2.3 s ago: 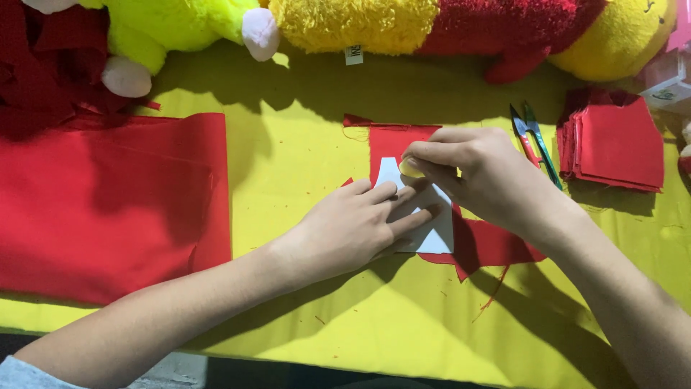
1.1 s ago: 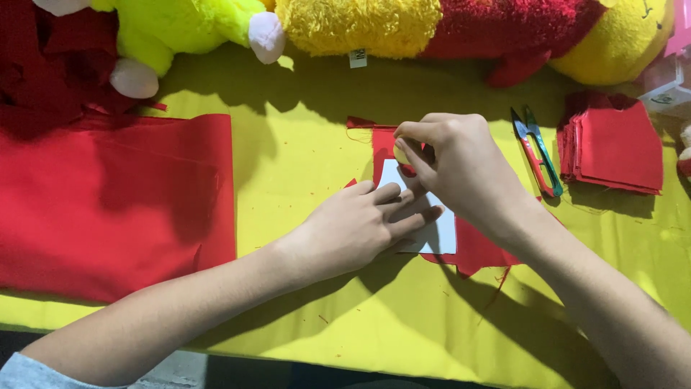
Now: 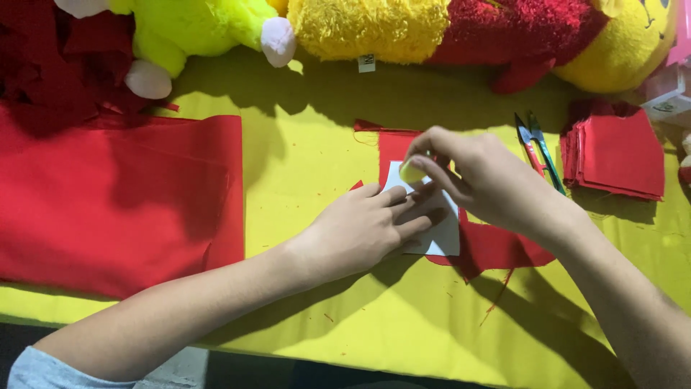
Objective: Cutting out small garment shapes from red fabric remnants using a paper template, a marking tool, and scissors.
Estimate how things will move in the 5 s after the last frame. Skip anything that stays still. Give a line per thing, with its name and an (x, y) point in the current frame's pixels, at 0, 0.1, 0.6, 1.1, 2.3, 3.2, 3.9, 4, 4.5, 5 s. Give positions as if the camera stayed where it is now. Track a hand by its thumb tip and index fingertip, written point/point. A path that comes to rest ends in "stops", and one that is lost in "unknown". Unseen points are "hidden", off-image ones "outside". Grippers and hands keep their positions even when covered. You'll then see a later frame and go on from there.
yellow tailor's chalk: (412, 171) (414, 178) (411, 172) (400, 150) (394, 154) (394, 159) (393, 160) (392, 162) (387, 178) (412, 165)
left hand: (395, 233)/(429, 215) (399, 235)/(440, 212) (418, 263)/(412, 217) (428, 262)/(409, 220) (425, 266)/(415, 216) (424, 264)/(413, 218) (425, 265)/(415, 216) (425, 265)/(415, 216) (422, 265)/(405, 231) (423, 265)/(402, 235)
right hand: (414, 166)/(412, 163) (417, 173)/(416, 165) (421, 166)/(419, 156) (402, 151)/(394, 145) (405, 155)/(393, 152) (405, 165)/(386, 159) (401, 166)/(390, 158) (397, 171)/(389, 161) (427, 183)/(388, 175) (394, 194)/(377, 185)

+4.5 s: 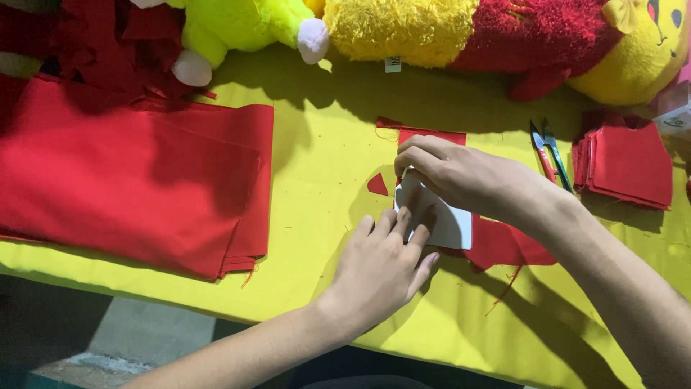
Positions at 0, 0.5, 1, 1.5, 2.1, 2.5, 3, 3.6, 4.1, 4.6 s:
yellow tailor's chalk: (406, 173) (431, 161) (463, 146) (465, 208) (459, 214) (460, 214) (450, 229) hidden hidden hidden
left hand: (436, 256)/(420, 225) (436, 257)/(417, 228) (440, 257)/(436, 205) (404, 217)/(425, 177) (419, 167)/(446, 153) (415, 227)/(449, 144) (411, 232)/(445, 147) stops
right hand: (444, 180)/(407, 171) (413, 187)/(397, 178) (462, 144)/(453, 138) (465, 208)/(459, 203) (460, 217)/(452, 200) (461, 217)/(457, 210) (443, 238)/(436, 227) (431, 250)/(419, 235) (429, 252)/(418, 235) (425, 251)/(414, 235)

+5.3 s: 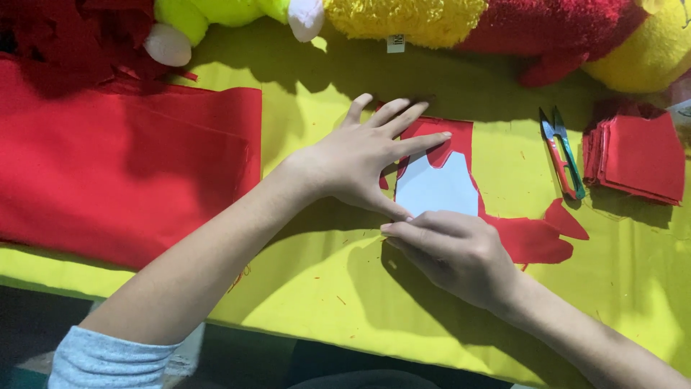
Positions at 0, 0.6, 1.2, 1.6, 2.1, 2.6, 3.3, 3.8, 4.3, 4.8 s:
yellow tailor's chalk: hidden (429, 223) (429, 220) (427, 221) (425, 222) (432, 214) (441, 210) (439, 208) (442, 215) (442, 219)
left hand: (411, 220)/(447, 139) (414, 218)/(448, 140) (408, 205)/(427, 186) (399, 233)/(437, 187) (407, 219)/(433, 191) (415, 233)/(437, 180) (411, 238)/(421, 174) (410, 237)/(422, 177) (412, 238)/(421, 178) (416, 253)/(414, 198)
right hand: (396, 246)/(389, 229) (429, 224)/(423, 217) (424, 222)/(420, 213) (422, 224)/(420, 215) (419, 232)/(415, 221) (430, 219)/(427, 212) (440, 216)/(439, 202) (438, 216)/(436, 203) (449, 219)/(444, 212) (444, 229)/(436, 214)

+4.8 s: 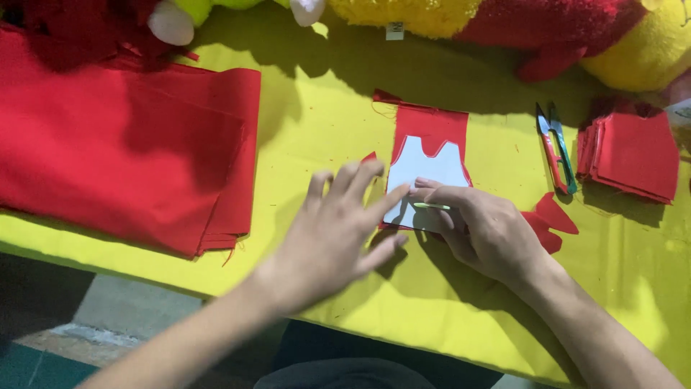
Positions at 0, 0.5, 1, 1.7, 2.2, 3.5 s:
left hand: (403, 238)/(404, 185) (417, 266)/(401, 195) (425, 281)/(405, 206) (426, 280)/(407, 207) (419, 275)/(400, 221) (412, 270)/(390, 252)
right hand: (432, 216)/(425, 201) (434, 211)/(427, 198) (434, 208)/(432, 195) (430, 209)/(426, 192) (389, 223)/(368, 209) (378, 220)/(365, 206)

